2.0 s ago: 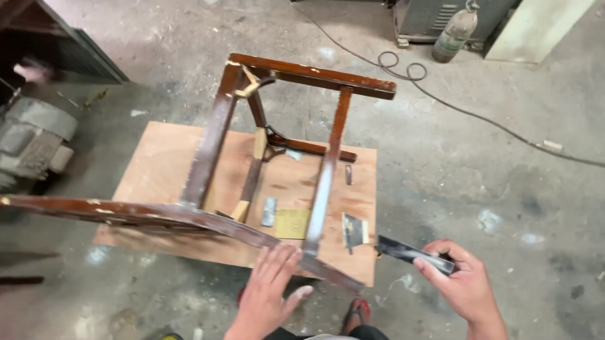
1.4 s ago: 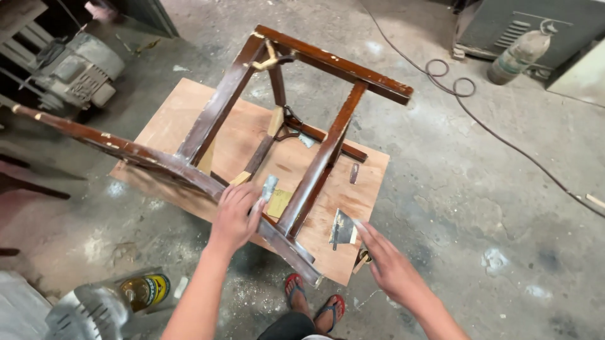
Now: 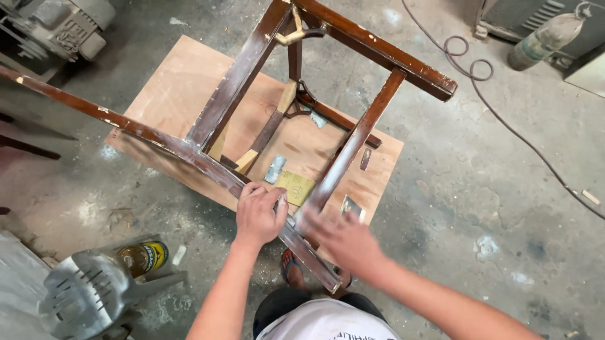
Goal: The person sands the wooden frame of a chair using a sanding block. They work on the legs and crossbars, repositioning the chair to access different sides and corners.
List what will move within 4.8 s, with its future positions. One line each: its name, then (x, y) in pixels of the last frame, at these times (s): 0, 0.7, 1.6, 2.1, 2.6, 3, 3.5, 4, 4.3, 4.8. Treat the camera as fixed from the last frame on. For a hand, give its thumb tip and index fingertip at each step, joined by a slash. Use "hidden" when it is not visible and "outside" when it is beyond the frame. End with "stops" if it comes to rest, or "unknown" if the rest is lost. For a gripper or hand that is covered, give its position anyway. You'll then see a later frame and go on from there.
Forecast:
grey sanding block: (312, 227) (320, 228) (311, 225) (309, 230) (309, 228) (316, 217) (311, 227) (310, 229) (315, 217) (329, 198)
right hand: (325, 234)/(303, 225) (341, 272)/(310, 230) (306, 230)/(316, 217) (301, 236)/(312, 220) (299, 232)/(310, 218) (304, 223)/(317, 213) (303, 233)/(312, 220) (302, 235)/(312, 223) (305, 223)/(316, 212) (325, 221)/(325, 190)

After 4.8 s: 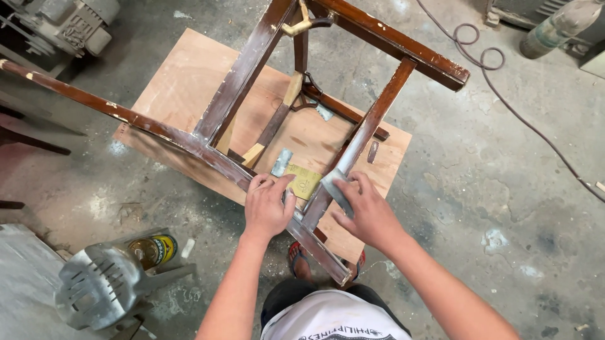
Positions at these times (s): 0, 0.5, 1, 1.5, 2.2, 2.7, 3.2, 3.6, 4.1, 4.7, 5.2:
grey sanding block: (338, 192) (353, 183) (327, 223) (359, 162) (363, 152) (346, 174) (372, 123) (359, 143) (377, 117) (372, 120) (353, 139)
right hand: (334, 215)/(335, 183) (359, 199)/(339, 177) (338, 241)/(314, 222) (366, 176)/(346, 154) (369, 174)/(351, 148) (353, 198)/(336, 173) (381, 149)/(365, 120) (368, 171)/(353, 139) (383, 140)/(371, 110) (384, 140)/(372, 107) (363, 160)/(352, 130)

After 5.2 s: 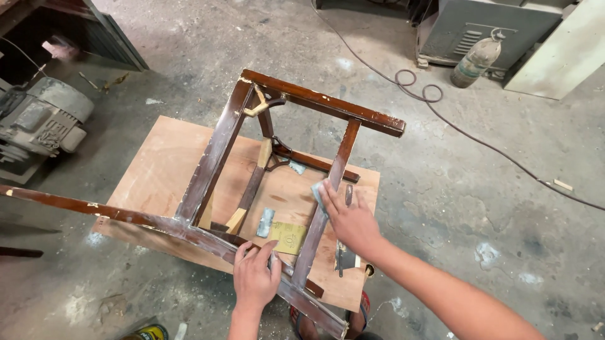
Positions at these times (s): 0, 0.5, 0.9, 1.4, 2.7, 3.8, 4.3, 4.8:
grey sanding block: (322, 196) (338, 167) (324, 190) (319, 207) (318, 220) (308, 279) (325, 221) (301, 279)
right hand: (335, 213)/(319, 189) (362, 179)/(337, 159) (341, 214)/(322, 188) (350, 222)/(314, 205) (336, 237)/(317, 222) (324, 283)/(301, 280) (345, 238)/(319, 225) (324, 288)/(297, 282)

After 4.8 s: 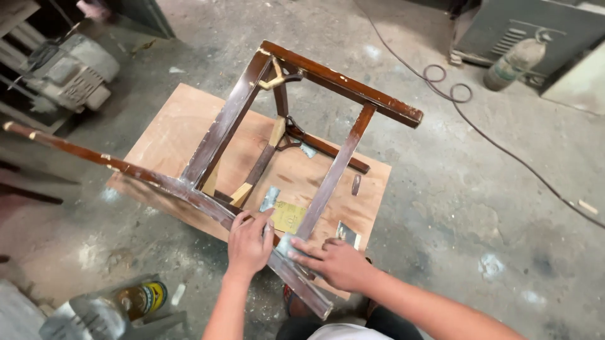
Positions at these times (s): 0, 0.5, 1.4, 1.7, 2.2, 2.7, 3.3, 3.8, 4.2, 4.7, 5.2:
grey sanding block: (294, 252) (396, 235) (387, 214) (347, 197) (338, 186) (359, 150) (351, 158) (354, 154) (348, 156) (345, 164) (347, 161)
left hand: (269, 223)/(274, 209) (397, 248)/(375, 220) (401, 218)/(385, 196) (360, 195)/(336, 183) (355, 186)/(331, 177) (378, 144)/(351, 137) (371, 148)/(344, 151) (367, 143)/(342, 146) (365, 146)/(337, 152) (365, 155)/(339, 161) (366, 152)/(338, 157)
right hand: (315, 264)/(290, 254) (402, 237)/(392, 214) (422, 141)/(400, 128) (352, 82)/(334, 62) (333, 99)/(310, 76) (331, 109)/(305, 99) stops

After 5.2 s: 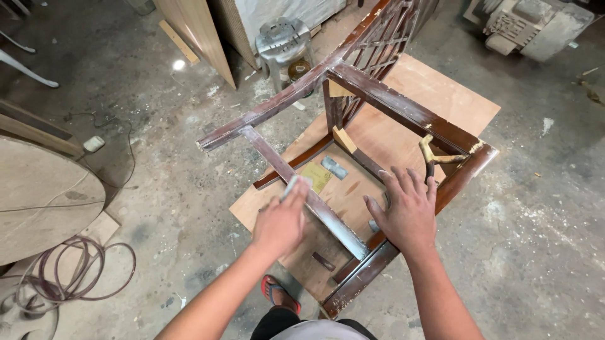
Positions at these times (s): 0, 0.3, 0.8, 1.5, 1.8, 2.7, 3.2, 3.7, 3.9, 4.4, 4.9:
grey sanding block: (293, 190) (296, 187) (317, 211) (321, 216) (310, 215) (346, 256) (326, 228) (333, 236) (322, 229) (321, 216) (350, 256)
left hand: (296, 213)/(305, 186) (297, 215)/(306, 181) (301, 241)/(326, 201) (306, 248)/(332, 212) (293, 238)/(318, 199) (328, 272)/(361, 253) (301, 240)/(338, 221) (318, 251)/(350, 239) (300, 241)/(331, 219) (305, 234)/(330, 207) (325, 266)/(367, 252)

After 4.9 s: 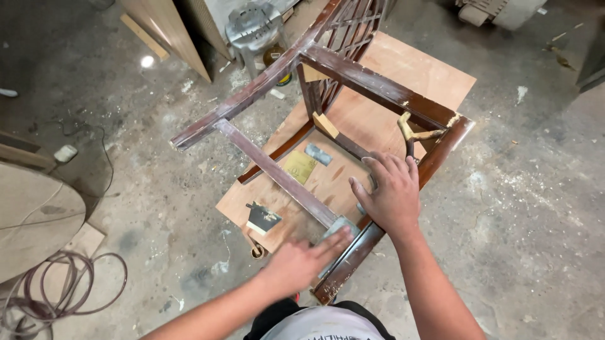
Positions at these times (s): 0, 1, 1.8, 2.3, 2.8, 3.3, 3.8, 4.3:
grey sanding block: (337, 241) (339, 234) (337, 238) (341, 233) (330, 223) (317, 218) (252, 161) (264, 169)
left hand: (314, 253)/(353, 236) (320, 250)/(353, 230) (313, 265)/(346, 239) (324, 255)/(353, 235) (317, 241)/(336, 225) (300, 228)/(329, 209) (241, 191)/(256, 148) (276, 190)/(262, 162)

